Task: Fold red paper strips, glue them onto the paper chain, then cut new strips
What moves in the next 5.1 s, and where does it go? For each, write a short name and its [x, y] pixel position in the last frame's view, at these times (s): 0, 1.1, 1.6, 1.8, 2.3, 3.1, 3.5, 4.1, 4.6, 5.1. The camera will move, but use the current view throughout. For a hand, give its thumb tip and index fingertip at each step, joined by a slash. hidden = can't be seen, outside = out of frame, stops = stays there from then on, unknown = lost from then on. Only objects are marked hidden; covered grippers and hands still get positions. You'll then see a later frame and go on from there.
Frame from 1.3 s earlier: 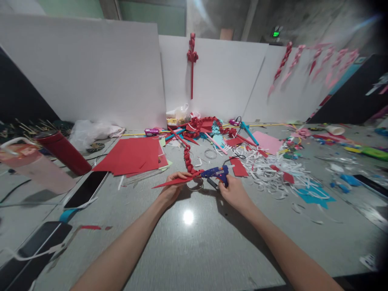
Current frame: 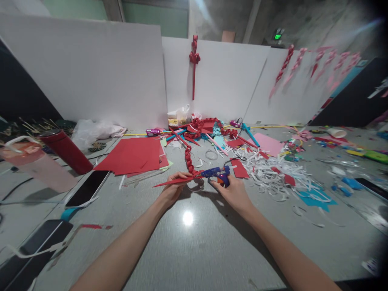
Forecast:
blue hot glue gun: [217, 173] [230, 168] [239, 177] stops
tapered red paper strip: [174, 182] [174, 179] [174, 177] [174, 177] [178, 175] [181, 174] stops
left hand: [190, 181]/[186, 180] [188, 179]/[184, 178] [188, 180]/[185, 177] [189, 181]/[186, 178] [189, 182]/[186, 177] [190, 183]/[190, 178] [190, 184]/[191, 179] [197, 186]/[193, 181] stops
right hand: [213, 181]/[220, 183] [231, 175]/[233, 173] [211, 178]/[209, 169] [199, 184]/[196, 173] [199, 183]/[196, 178] [198, 184]/[197, 185] stops

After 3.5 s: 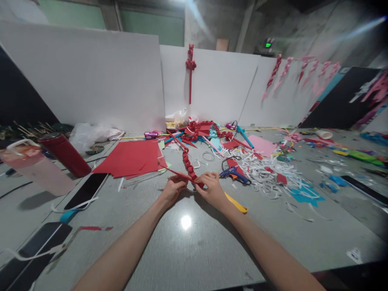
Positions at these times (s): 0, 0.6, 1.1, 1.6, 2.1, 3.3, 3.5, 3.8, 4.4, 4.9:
right hand: [196, 184]/[195, 186] [196, 185]/[195, 186] [196, 185]/[195, 184] [197, 185]/[196, 186] [195, 187]/[195, 183] [197, 184]/[194, 178] stops

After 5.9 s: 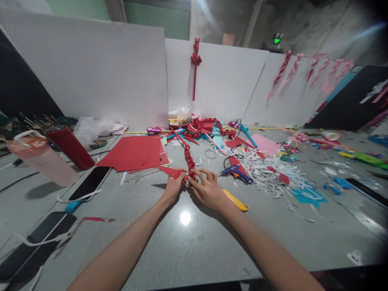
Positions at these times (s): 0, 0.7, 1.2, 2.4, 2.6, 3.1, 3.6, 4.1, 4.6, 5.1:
tapered red paper strip: [173, 172] [172, 172] [171, 172] [164, 174] [164, 173] [168, 176] [172, 181] [177, 180] [172, 171] [170, 171]
left hand: [187, 173]/[185, 172] [185, 173]/[184, 172] [185, 172]/[183, 171] [180, 171]/[177, 172] [182, 172]/[178, 171] [188, 175]/[186, 174] [186, 174]/[192, 175] [195, 181]/[194, 178] [189, 174]/[187, 174] [187, 172]/[184, 173]
right hand: [194, 188]/[187, 181] [199, 183]/[199, 186] [198, 183]/[203, 191] [196, 190]/[197, 192] [203, 189]/[193, 189] [196, 184]/[192, 172] [198, 181]/[194, 177] [200, 181]/[194, 176] [213, 171]/[212, 177] [239, 167]/[234, 164]

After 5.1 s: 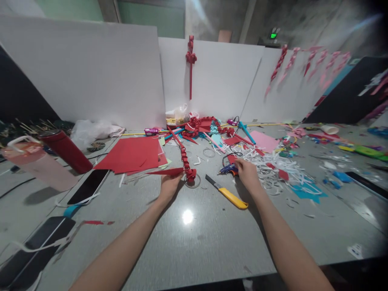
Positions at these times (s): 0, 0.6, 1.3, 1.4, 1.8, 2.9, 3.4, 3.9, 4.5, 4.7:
blue hot glue gun: [231, 170] [232, 169] [231, 169] [231, 169] [230, 163] [219, 164] [210, 168] stops
right hand: [238, 165]/[232, 162] [220, 167]/[222, 170] [233, 173]/[241, 170] [234, 173]/[240, 171] [233, 169]/[236, 167] [218, 170]/[223, 171] [207, 175]/[212, 178] [209, 178]/[210, 179] stops

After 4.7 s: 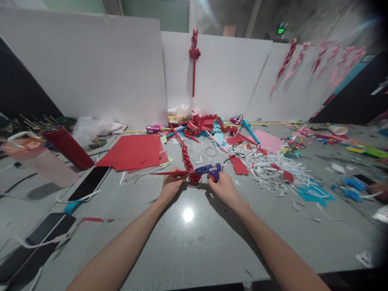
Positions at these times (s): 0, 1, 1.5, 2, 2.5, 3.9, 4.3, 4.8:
blue hot glue gun: [210, 170] [210, 170] [211, 170] [211, 170] [215, 168] [235, 175] stops
left hand: [189, 175]/[185, 176] [189, 174]/[186, 176] [189, 174]/[185, 176] [189, 174]/[185, 176] [188, 174]/[184, 176] [194, 179]/[193, 179] stops
right hand: [210, 179]/[211, 181] [212, 179]/[212, 181] [213, 179]/[213, 181] [213, 178]/[213, 181] [216, 176]/[217, 178] [198, 184]/[196, 178] [199, 183]/[196, 178] [198, 184]/[196, 182]

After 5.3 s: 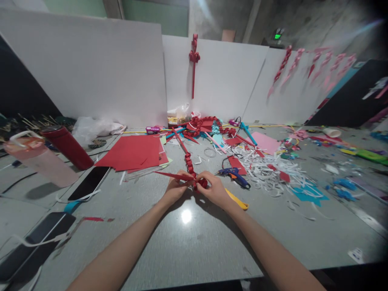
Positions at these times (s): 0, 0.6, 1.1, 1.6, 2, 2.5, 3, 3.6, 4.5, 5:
red folded paper chain: [190, 165] [189, 163] [191, 165] [191, 166] [191, 166] [190, 167] [190, 167] [190, 164] [181, 128] [188, 134]
tapered red paper strip: [178, 176] [183, 170] [188, 164] [189, 163] [189, 163] [195, 158] [195, 158] [195, 147] [171, 125] [160, 148]
left hand: [195, 181]/[193, 181] [193, 178]/[193, 177] [189, 175]/[189, 172] [180, 169]/[177, 164] [180, 170]/[177, 166] [184, 170]/[179, 165] [181, 170]/[182, 168] [181, 172]/[182, 168] [181, 173]/[180, 168] [185, 175]/[189, 175]
right hand: [198, 184]/[196, 183] [200, 182]/[199, 182] [202, 178]/[202, 178] [203, 177]/[202, 177] [203, 177]/[202, 177] [202, 175]/[203, 175] [202, 175]/[203, 175] [202, 163]/[204, 162] [176, 127]/[175, 126] [177, 152]/[175, 151]

